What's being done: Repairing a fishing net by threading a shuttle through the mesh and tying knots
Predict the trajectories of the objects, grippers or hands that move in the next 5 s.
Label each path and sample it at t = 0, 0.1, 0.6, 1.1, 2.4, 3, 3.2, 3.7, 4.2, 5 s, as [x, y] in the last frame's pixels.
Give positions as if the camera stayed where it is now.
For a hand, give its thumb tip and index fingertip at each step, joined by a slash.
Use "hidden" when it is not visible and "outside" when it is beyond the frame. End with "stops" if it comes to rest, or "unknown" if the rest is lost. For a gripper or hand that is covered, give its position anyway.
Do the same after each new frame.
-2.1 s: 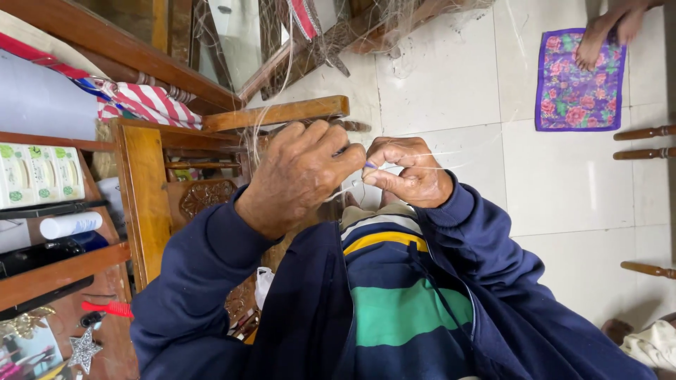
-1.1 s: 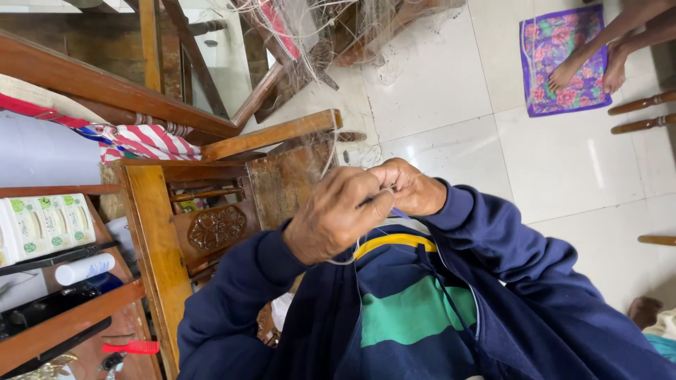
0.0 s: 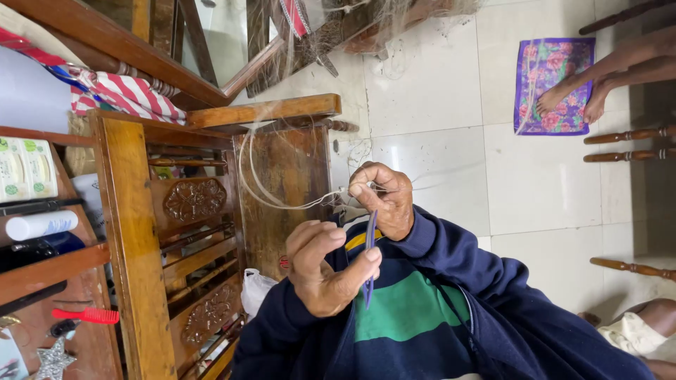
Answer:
blue netting shuttle: [370, 256] [368, 255] [353, 231] [344, 234] [336, 235] [326, 245] [317, 243] [332, 235] [329, 223] [320, 242]
fishing net with white edge cord: [349, 190] [351, 191] [355, 199] [353, 198] [376, 195] [368, 192] [367, 191] [360, 188] [355, 193] [365, 197]
left hand: [378, 257]/[376, 252] [379, 259]/[379, 249] [353, 230]/[364, 222] [349, 230]/[353, 223] [342, 233]/[343, 225] [323, 241]/[328, 233] [314, 238]/[318, 231] [339, 237]/[345, 236] [333, 227]/[338, 226] [316, 230]/[325, 234]
right hand: [353, 186]/[357, 187] [356, 184]/[356, 190] [357, 194]/[360, 197] [357, 193]/[358, 196] [392, 195]/[390, 192] [377, 192]/[378, 192] [378, 187]/[379, 188] [371, 185]/[370, 182] [366, 187]/[365, 184] [387, 190]/[379, 188]

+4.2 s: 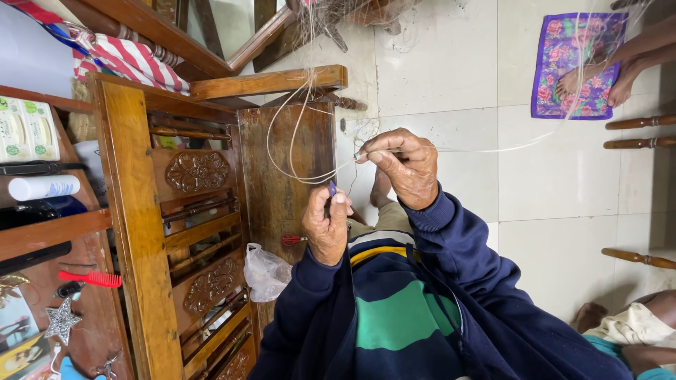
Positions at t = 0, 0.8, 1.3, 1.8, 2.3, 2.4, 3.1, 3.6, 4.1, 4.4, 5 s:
blue netting shuttle: [332, 191] [321, 208] [322, 201] [317, 198] [318, 203] [319, 203] [346, 214] [359, 202] [384, 195] [373, 176] [437, 186]
fishing net with white edge cord: [358, 157] [369, 161] [379, 154] [391, 152] [393, 146] [394, 145] [403, 130] [431, 140] [437, 139] [433, 148] [436, 151]
left hand: [336, 195]/[340, 195] [317, 196]/[327, 201] [313, 192]/[325, 192] [305, 191]/[315, 186] [306, 193]/[317, 190] [310, 194]/[318, 191] [358, 212]/[364, 211] [368, 206]/[372, 213] [385, 194]/[391, 188] [381, 176]/[388, 179] [436, 188]/[446, 173]
right hand: [370, 151]/[369, 148] [392, 155]/[385, 152] [411, 146]/[400, 147] [422, 145]/[414, 143] [421, 149]/[415, 145] [421, 156]/[417, 149] [430, 131]/[427, 130] [462, 135]/[457, 136] [461, 130]/[459, 128] [459, 130]/[457, 129] [461, 139]/[456, 136]

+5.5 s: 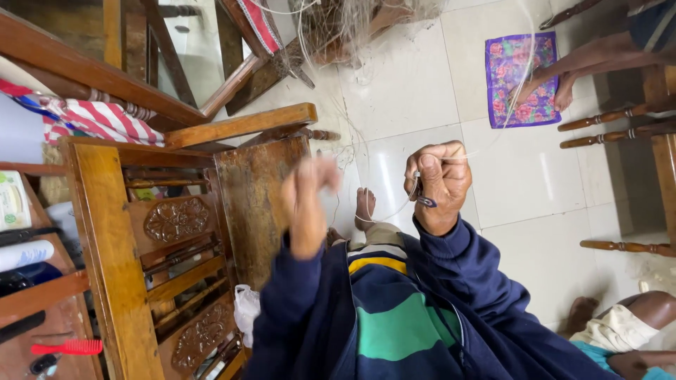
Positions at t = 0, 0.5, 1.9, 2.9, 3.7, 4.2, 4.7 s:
blue netting shuttle: [423, 197] [450, 176] [439, 139] [445, 121] [401, 136] [384, 157] [356, 220]
fishing net with white edge cord: [414, 177] [439, 163] [425, 124] [434, 102] [402, 119] [387, 133] [385, 142]
left hand: [304, 168]/[336, 171] [261, 73]/[294, 62] [153, 132]/[167, 127] [181, 125]/[198, 126] [214, 162]/[222, 132] [396, 154]/[395, 141] [364, 224]/[372, 211]
right hand: [428, 152]/[426, 157] [462, 131]/[461, 135] [462, 94]/[458, 100] [468, 76]/[463, 81] [425, 100]/[423, 101] [407, 113]/[407, 114] [402, 126]/[404, 126]

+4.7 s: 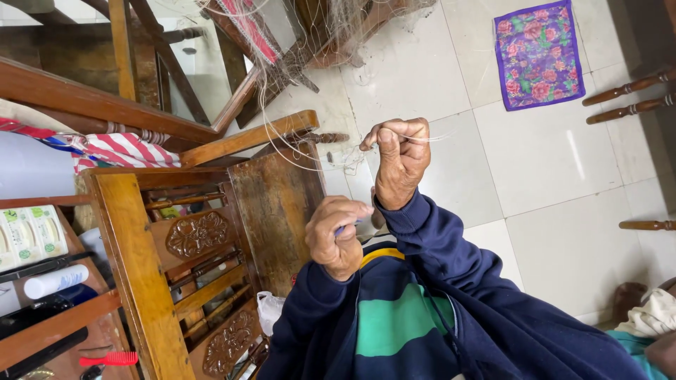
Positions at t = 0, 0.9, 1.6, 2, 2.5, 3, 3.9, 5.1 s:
blue netting shuttle: [341, 229] [344, 255] [338, 241] [337, 243] [321, 228] [300, 206] [367, 248] [314, 252]
fishing net with white edge cord: [370, 146] [347, 159] [355, 163] [359, 164] [358, 158] [364, 157] [365, 162] [364, 175]
left hand: [347, 233]/[358, 218] [350, 255]/[356, 245] [345, 237]/[349, 233] [350, 235]/[354, 232] [344, 250]/[349, 242] [303, 213]/[317, 195] [384, 247]/[380, 236] [330, 252]/[317, 235]
right hand: [385, 128]/[388, 128] [367, 143]/[368, 144] [374, 147]/[379, 139] [371, 163]/[385, 148] [367, 156]/[380, 146] [376, 157]/[387, 150] [376, 158]/[387, 151] [381, 170]/[379, 168]

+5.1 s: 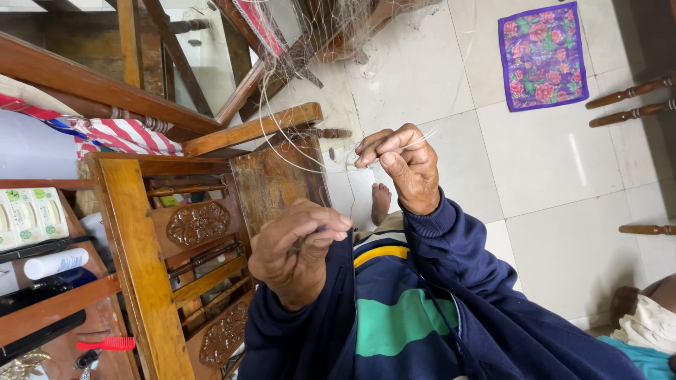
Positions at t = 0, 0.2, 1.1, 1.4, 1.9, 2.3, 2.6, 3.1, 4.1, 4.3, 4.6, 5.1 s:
blue netting shuttle: [320, 228] [312, 214] [305, 182] [309, 198] [306, 186] [269, 169] [265, 162] [261, 138] [310, 147] [333, 141] [357, 138] [355, 138]
fishing net with white edge cord: [370, 160] [367, 160] [358, 161] [359, 156] [349, 179] [356, 184] [357, 186] [363, 188] [371, 188] [374, 185] [376, 182] [375, 179]
left hand: [336, 228]/[323, 211] [325, 219]/[318, 207] [302, 193]/[298, 172] [311, 202]/[308, 179] [307, 193]/[305, 174] [271, 186]/[259, 168] [265, 179]/[252, 161] [260, 156]/[250, 140] [309, 159]/[308, 135] [305, 158]/[330, 133] [319, 136]/[331, 151] [346, 128]/[346, 139]
right hand: [387, 155]/[385, 153] [382, 155]/[381, 153] [372, 159]/[372, 157] [375, 159]/[375, 154] [365, 168]/[365, 171] [373, 172]/[365, 172] [380, 172]/[366, 174] [376, 175]/[367, 177] [383, 173]/[377, 175] [383, 168]/[378, 170] stops

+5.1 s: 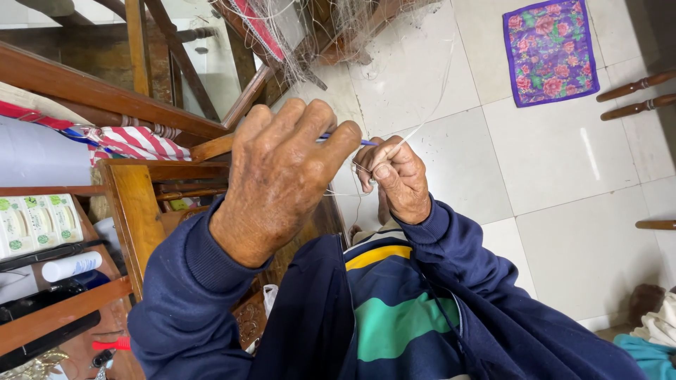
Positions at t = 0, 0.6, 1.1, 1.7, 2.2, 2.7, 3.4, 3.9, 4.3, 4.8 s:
blue netting shuttle: [346, 139] [381, 162] [391, 212] [369, 240] [394, 250] [368, 281] [367, 296] [387, 302] [392, 321] [405, 315]
fishing net with white edge cord: [371, 179] [376, 173] [353, 179] [350, 186] [352, 190] [348, 185] [346, 188] [362, 196] [357, 207] [359, 212]
left hand: [338, 129]/[338, 140] [386, 156]/[398, 138] [388, 176]/[412, 214] [388, 241]/[397, 256] [415, 279]/[432, 283] [384, 310]/[387, 312] [368, 310]/[366, 313] [400, 298]/[407, 291] [403, 315]/[411, 309] [422, 312]/[428, 305]
right hand: [379, 169]/[377, 168] [376, 169]/[366, 154] [364, 168]/[363, 165] [356, 172]/[356, 173] [358, 173]/[361, 174] [358, 171]/[359, 171] [357, 179]/[360, 179] [375, 181]/[380, 173] [370, 207]/[380, 195] [373, 207]/[379, 192]

